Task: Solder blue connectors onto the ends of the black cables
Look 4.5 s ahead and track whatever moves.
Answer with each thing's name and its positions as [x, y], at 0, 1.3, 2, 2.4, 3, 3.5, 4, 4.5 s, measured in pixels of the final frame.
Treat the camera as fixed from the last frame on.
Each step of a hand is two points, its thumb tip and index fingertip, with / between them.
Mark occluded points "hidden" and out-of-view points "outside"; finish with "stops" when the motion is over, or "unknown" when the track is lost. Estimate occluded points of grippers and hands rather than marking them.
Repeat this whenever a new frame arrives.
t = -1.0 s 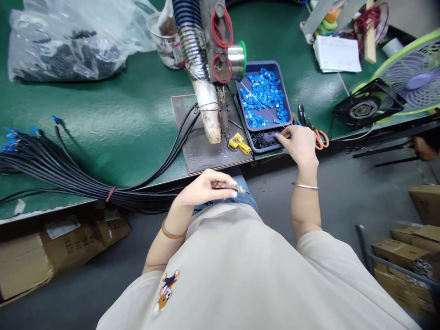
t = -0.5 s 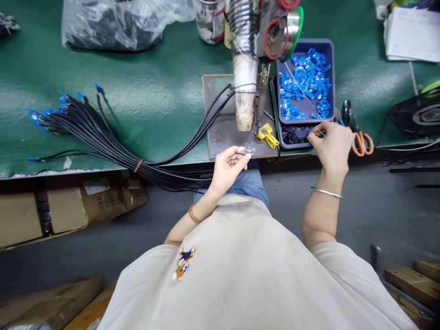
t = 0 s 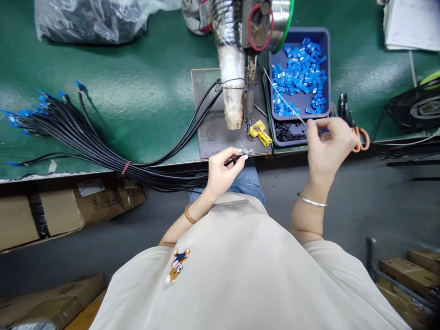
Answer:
black cable with stripped end: [235, 159] [202, 177] [232, 149] [239, 150] [240, 151] [239, 150] [237, 151] [238, 197]
thin silver solder wire: [283, 98] [284, 90] hidden hidden hidden hidden hidden [298, 125]
tiny black sleeve: hidden hidden hidden [252, 153] [250, 154] [246, 159] [244, 159] hidden
left hand: [246, 157]/[243, 158] [236, 194]/[240, 203] [243, 156]/[236, 152] [249, 152]/[242, 156] [253, 153]/[245, 158] [250, 160]/[245, 155] [245, 154]/[243, 157] [239, 210]/[238, 217]
right hand: [307, 124]/[303, 130] [301, 125]/[299, 125] [269, 147]/[268, 145] [254, 149]/[252, 148] [252, 151]/[251, 151] [247, 158]/[253, 163] [246, 163]/[245, 166] [303, 143]/[309, 147]

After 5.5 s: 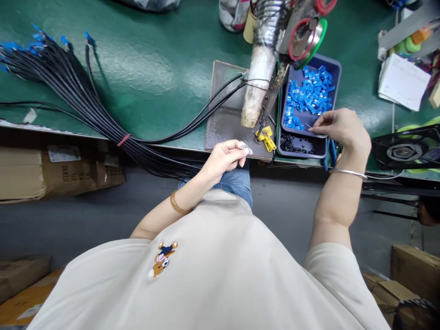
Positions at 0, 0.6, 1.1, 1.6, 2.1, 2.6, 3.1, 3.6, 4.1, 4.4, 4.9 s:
thin silver solder wire: [299, 119] [297, 109] [300, 103] hidden hidden hidden hidden hidden hidden hidden hidden
left hand: [249, 152]/[244, 155] [254, 161]/[252, 163] [254, 150]/[247, 151] [257, 153]/[249, 155] [259, 150]/[247, 153] [258, 148]/[249, 151] [257, 153]/[250, 153] [255, 153]/[249, 153] [256, 151]/[249, 153] [255, 151]/[249, 153] [259, 147]/[252, 152]

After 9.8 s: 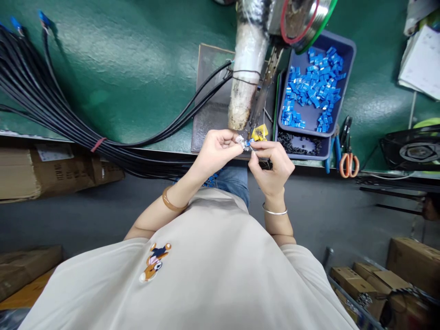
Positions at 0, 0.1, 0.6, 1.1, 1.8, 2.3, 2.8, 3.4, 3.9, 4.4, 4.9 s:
black cable with stripped end: [239, 139] [238, 139] [240, 138] [239, 139] [240, 139] [241, 140] [240, 140] [245, 170] [229, 163] [234, 164] [237, 163]
small blue connector: [250, 143] [249, 143] [250, 143] [250, 143] [251, 143] [251, 144] [251, 145] [262, 173] [247, 164] [251, 165] [253, 165]
thin silver solder wire: hidden hidden hidden hidden hidden hidden hidden [297, 156] [269, 123] [269, 124] hidden
left hand: [247, 149]/[240, 150] [247, 149]/[240, 150] [245, 148]/[240, 149] [243, 149]/[236, 153] [246, 147]/[245, 149] [244, 149]/[240, 152] [245, 149]/[241, 153] [243, 173]/[245, 174] [238, 169]/[236, 169] [244, 170]/[243, 170] [245, 169]/[241, 172]
right hand: [252, 154]/[253, 159] [253, 153]/[254, 159] [253, 152]/[252, 155] [253, 155]/[252, 160] [253, 151]/[252, 155] [253, 151]/[253, 156] [250, 153]/[250, 155] [323, 175]/[309, 172] [251, 158]/[250, 165] [249, 165]/[246, 163] [250, 164]/[247, 163]

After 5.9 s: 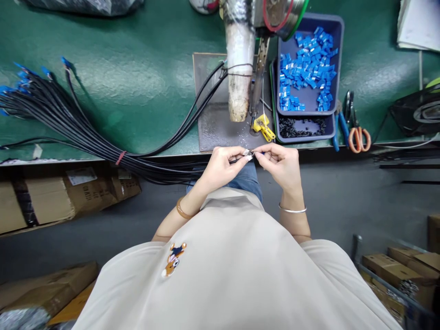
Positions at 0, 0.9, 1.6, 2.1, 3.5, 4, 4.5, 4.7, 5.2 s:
black cable with stripped end: [244, 153] [240, 150] [240, 146] [242, 132] stops
small blue connector: hidden [256, 147] [255, 145] [253, 133] stops
left hand: [252, 158]/[250, 162] [250, 155]/[245, 159] [253, 150]/[247, 156] [250, 136]/[247, 143] stops
right hand: [256, 154]/[253, 154] [253, 157]/[254, 159] [274, 150]/[274, 146] [258, 143]/[260, 146] [259, 140]/[260, 143] [260, 141]/[261, 145] [258, 138]/[257, 141] stops

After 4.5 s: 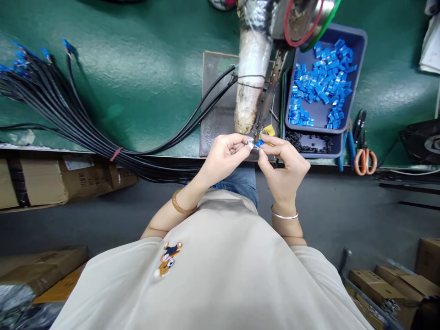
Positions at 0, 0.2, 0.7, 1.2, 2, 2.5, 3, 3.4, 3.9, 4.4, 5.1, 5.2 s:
black cable with stripped end: [248, 141] [248, 142] [248, 143] [246, 148] [242, 157] [246, 146] [248, 144] [248, 145] [247, 151] [189, 187] hidden hidden
black cable with stripped end: [214, 84] [214, 84] [214, 84] [214, 84] [214, 84] [214, 84] [214, 84] [214, 84] [214, 84] [214, 84] [238, 199] [244, 193]
small blue connector: [259, 144] [258, 145] [259, 145] [260, 151] [258, 159] [257, 147] [258, 145] [258, 148] [257, 153] hidden hidden hidden
thin silver solder wire: hidden hidden hidden hidden [280, 150] hidden hidden hidden [272, 167] [284, 144] [309, 99] [306, 95]
left hand: [255, 146]/[250, 155] [255, 148]/[249, 157] [255, 148]/[250, 155] [253, 158]/[248, 161] [256, 163]/[251, 164] [257, 148]/[251, 155] [258, 147]/[252, 153] [258, 148]/[250, 156] [256, 156]/[253, 162] [216, 148]/[217, 147] [242, 214]/[247, 208] [251, 210]/[254, 208]
right hand: [262, 152]/[260, 155] [262, 153]/[261, 157] [261, 152]/[260, 158] [267, 156]/[266, 156] [296, 168]/[301, 159] [261, 157]/[261, 160] [261, 157]/[260, 160] [262, 157]/[262, 163] [262, 162]/[263, 166] [309, 161]/[310, 168] [317, 147]/[314, 149] [309, 145]/[308, 146]

